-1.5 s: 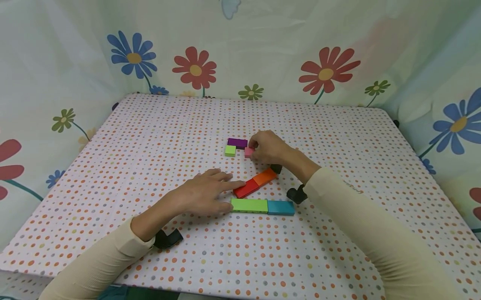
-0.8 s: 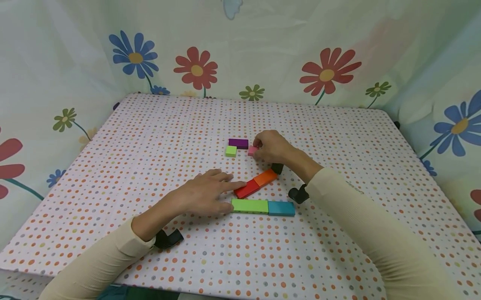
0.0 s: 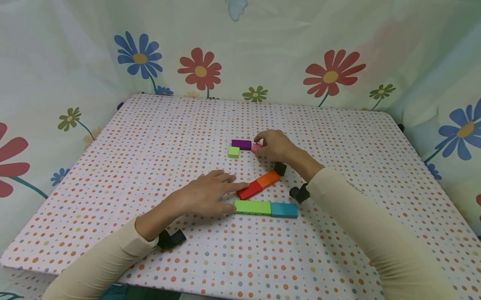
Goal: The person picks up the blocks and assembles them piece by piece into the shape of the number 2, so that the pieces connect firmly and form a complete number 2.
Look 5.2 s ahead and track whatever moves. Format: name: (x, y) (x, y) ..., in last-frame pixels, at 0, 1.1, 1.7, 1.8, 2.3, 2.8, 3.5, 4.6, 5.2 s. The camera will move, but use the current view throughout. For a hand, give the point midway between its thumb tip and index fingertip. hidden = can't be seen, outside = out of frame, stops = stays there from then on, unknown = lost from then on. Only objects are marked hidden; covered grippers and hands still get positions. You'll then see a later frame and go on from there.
small pink block: (256, 148) (259, 145) (264, 146) (265, 146) (266, 147) (268, 149) (268, 149) hidden hidden
right hand: (265, 148) (268, 144) (273, 145) (274, 145) (276, 146) (277, 148) (277, 148) (263, 143) (259, 145)

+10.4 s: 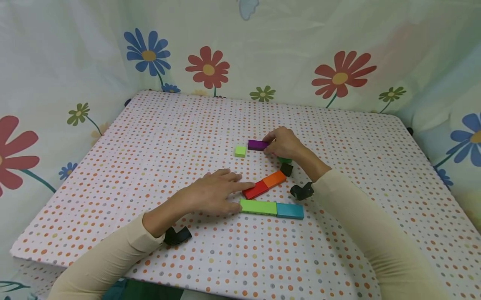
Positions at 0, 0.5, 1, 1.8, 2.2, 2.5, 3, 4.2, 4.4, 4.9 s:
right hand: (274, 147) (274, 146) (275, 146) (276, 146) (276, 146) (276, 145) (282, 150) (298, 197) (300, 202) (304, 207)

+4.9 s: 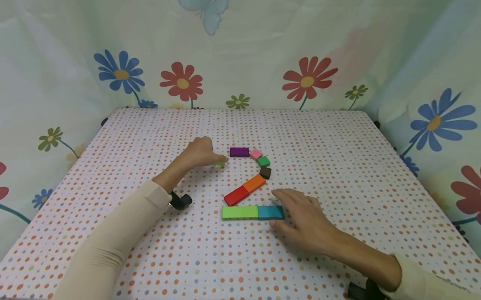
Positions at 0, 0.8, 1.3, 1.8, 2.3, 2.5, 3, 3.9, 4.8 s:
right hand: (282, 206) (283, 212) (282, 215) (284, 218) (285, 217) (286, 218) (282, 223) (280, 213) (279, 210)

